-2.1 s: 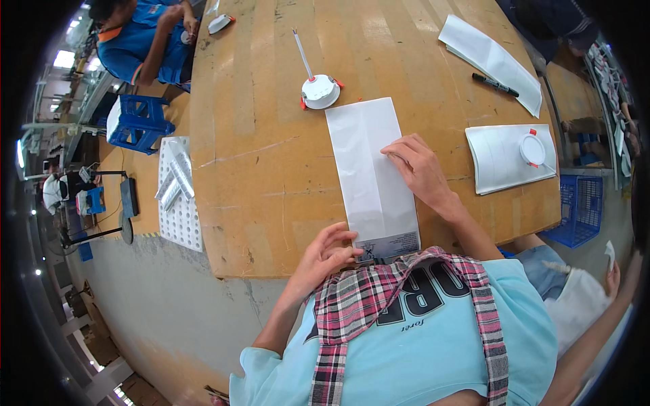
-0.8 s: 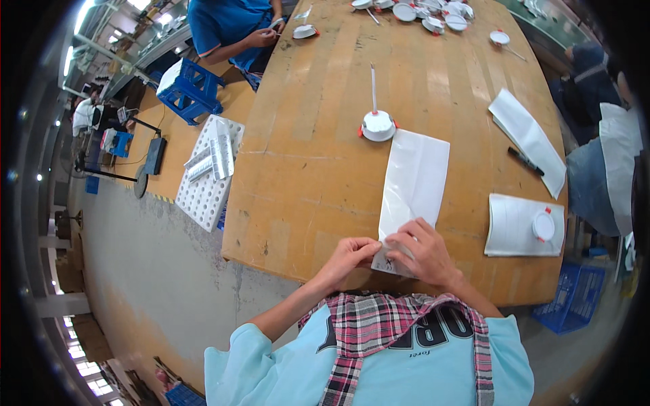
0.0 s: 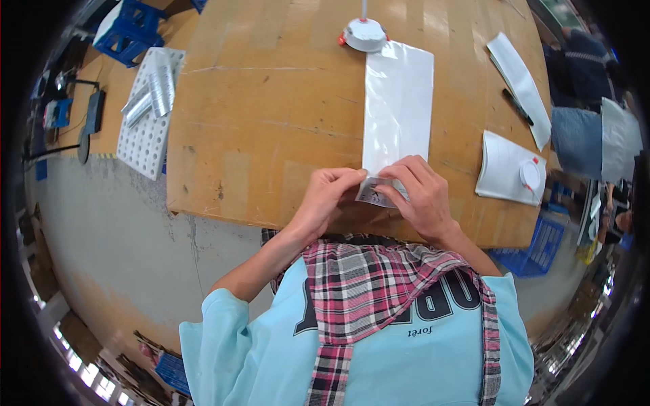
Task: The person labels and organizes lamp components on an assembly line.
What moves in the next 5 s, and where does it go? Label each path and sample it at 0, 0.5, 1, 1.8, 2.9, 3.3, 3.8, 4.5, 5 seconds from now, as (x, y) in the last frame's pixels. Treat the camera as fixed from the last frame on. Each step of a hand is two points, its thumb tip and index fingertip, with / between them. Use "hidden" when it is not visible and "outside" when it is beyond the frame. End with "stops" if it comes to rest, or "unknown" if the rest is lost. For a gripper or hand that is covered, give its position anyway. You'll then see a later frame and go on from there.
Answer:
white downlight with red clips: (365, 35) (365, 35) (365, 35) (365, 35) (365, 35) (375, 64) (379, 101) stops
silver printed label: (378, 193) (381, 200) (382, 201) (377, 209) (458, 105) (436, 66) (399, 52) (401, 58) (402, 59)
glossy white backing sheet: (397, 117) (396, 122) (399, 124) (405, 126) (414, 160) stops
left hand: (361, 172)/(368, 183) (367, 179)/(375, 190) (367, 182)/(375, 193) (373, 182)/(371, 202) (373, 103)/(361, 72) (377, 85)/(377, 51) (390, 49)/(390, 47) (379, 48)/(375, 49) (382, 27)/(367, 18)
right hand: (383, 185)/(389, 178) (385, 191)/(391, 184) (386, 190)/(391, 186) (384, 202)/(386, 196) (466, 87)/(465, 78) (434, 52)/(430, 44) (439, 45)/(443, 26) (425, 58)/(421, 62) (425, 57)/(420, 58)

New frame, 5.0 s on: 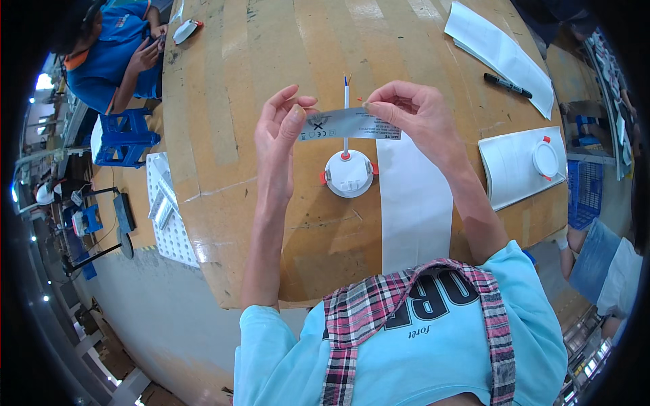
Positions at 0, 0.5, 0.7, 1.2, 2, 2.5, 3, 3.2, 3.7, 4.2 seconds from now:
silver printed label: (348, 124) (347, 115) (348, 114) (348, 113) (348, 114) (348, 113) (347, 113) (345, 112) stops
left hand: (305, 109)/(295, 88) (333, 107)/(333, 107) (333, 109)/(332, 105) (333, 109)/(332, 104) (333, 109)/(332, 104) (331, 108)/(332, 104) (329, 107)/(333, 103) (327, 107)/(331, 102) (335, 111)/(335, 104) (336, 110)/(336, 103)
right hand: (371, 107)/(369, 107) (369, 105)/(365, 96) (368, 105)/(366, 99) (369, 105)/(366, 102) (368, 105)/(364, 101) (367, 104)/(362, 100) (366, 104)/(363, 99) (365, 109)/(362, 98) (367, 113)/(359, 99) (367, 108)/(369, 91)

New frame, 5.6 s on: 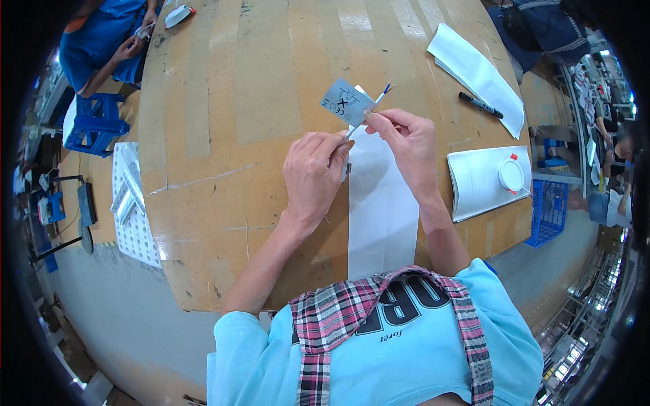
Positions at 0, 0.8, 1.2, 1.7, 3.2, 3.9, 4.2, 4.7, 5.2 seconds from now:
silver printed label: (346, 103) (349, 108) (355, 109) (360, 103) (353, 108) (362, 103) stops
left hand: (348, 145)/(346, 135) (351, 150)/(349, 140) (359, 152)/(354, 139) (354, 142)/(346, 128) (329, 101)/(325, 99) (332, 111)/(339, 101) (350, 116)/(352, 103) (353, 112)/(358, 106) (349, 108)/(357, 104)
right hand: (369, 116)/(367, 117) (370, 116)/(364, 118) (376, 117)/(369, 119) (381, 113)/(375, 116) (371, 120)/(366, 117) (380, 111)/(372, 114) (382, 110)/(373, 114) (396, 90)/(406, 79) (370, 96)/(381, 93)

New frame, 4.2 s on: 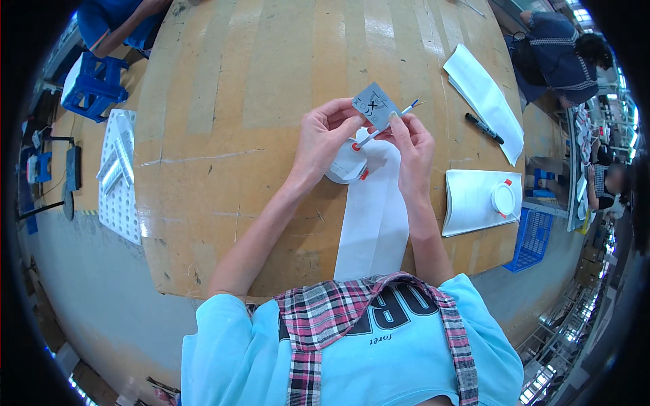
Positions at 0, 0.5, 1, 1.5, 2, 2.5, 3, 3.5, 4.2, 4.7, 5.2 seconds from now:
white downlight with red clips: (346, 162) (349, 161) (348, 159) (348, 157) (348, 160) (346, 163) (341, 160) (338, 166) (350, 175) (332, 176) (327, 183)
silver printed label: (376, 106) (377, 105) (373, 105) (374, 106) (369, 109) (367, 111) (365, 107) (372, 113) (383, 116) (380, 111) (378, 131)
left hand: (361, 117)/(364, 105) (365, 114)/(370, 109) (361, 109)/(369, 107) (360, 100)/(365, 95) (357, 94)/(362, 95) (352, 92)/(357, 95) (375, 98)/(370, 95) (352, 92)/(357, 102) (364, 161)/(363, 148) (353, 150)/(356, 160) (335, 158)/(329, 159)
right hand: (393, 117)/(383, 119) (412, 100)/(423, 91) (385, 101)/(395, 100) (385, 105)/(395, 100) (380, 110)/(387, 109) (380, 118)/(391, 123) (380, 120)/(392, 124) (383, 124)/(396, 128) (392, 129)/(399, 131) (445, 74)/(412, 75) (372, 110)/(362, 115)

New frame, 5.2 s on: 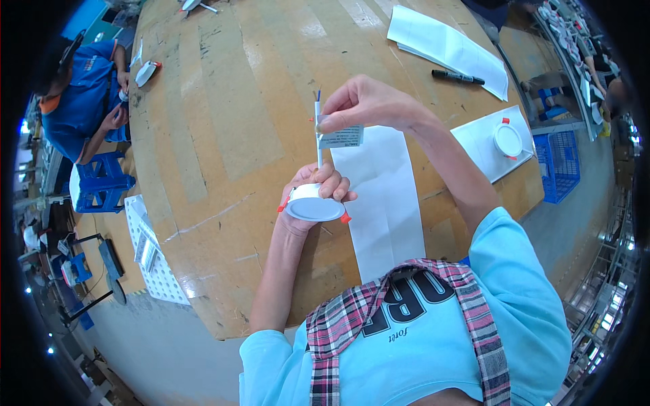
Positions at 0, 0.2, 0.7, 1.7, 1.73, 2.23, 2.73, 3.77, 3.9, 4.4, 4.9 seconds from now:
white downlight with red clips: (314, 204) (309, 201) (315, 202) (338, 186) (338, 186) (339, 197) (345, 199) (326, 188) (294, 169) (179, 22) hidden
silver printed label: (341, 137) (336, 129) (313, 125) (337, 122) (337, 121) (334, 135) (338, 139) (337, 123) (281, 104) (144, 13) hidden
left hand: (312, 179)/(308, 181) (304, 177)/(302, 179) (301, 173)/(310, 182) (316, 129)/(326, 125) (318, 128)/(328, 125) (318, 134)/(328, 139) (328, 136)/(336, 142) (323, 176)/(328, 161) (282, 158)/(292, 147) (160, 22)/(175, 27) (259, 54)/(266, 52)
right hand: (322, 122)/(323, 127) (318, 105)/(320, 120) (347, 106)/(331, 115) (345, 121)/(342, 114) (345, 121)/(343, 113) (340, 136)/(337, 141) (346, 129)/(344, 132) (369, 103)/(356, 107) (371, 102)/(355, 107) (360, 118)/(350, 121) (356, 128)/(349, 131)

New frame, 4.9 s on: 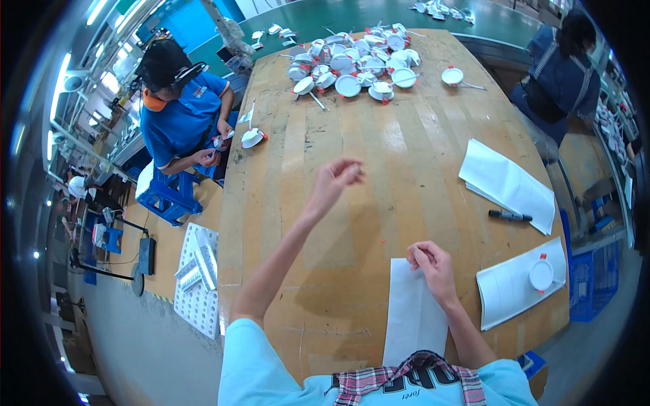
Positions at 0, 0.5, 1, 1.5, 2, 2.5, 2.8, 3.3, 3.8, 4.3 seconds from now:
glossy white backing sheet: (417, 312) (417, 312) (425, 325) (282, 315) (243, 322) (325, 282) (329, 244) hidden hidden hidden
left hand: (360, 164)/(365, 163) (397, 299)/(382, 269) (405, 333)/(404, 301) (272, 330)/(263, 318) (249, 338)/(245, 331) (313, 285)/(319, 274) (335, 263)/(330, 254) (294, 295)/(299, 288) (191, 292)/(194, 279) (488, 279)/(482, 248)
right hand: (420, 250)/(414, 250) (434, 226)/(423, 229) (405, 243)/(410, 247) (429, 230)/(424, 226) (348, 283)/(348, 284) (319, 309)/(321, 311) (324, 313)/(324, 316) (306, 319)/(306, 317) (386, 313)/(389, 308) (523, 277)/(546, 254)

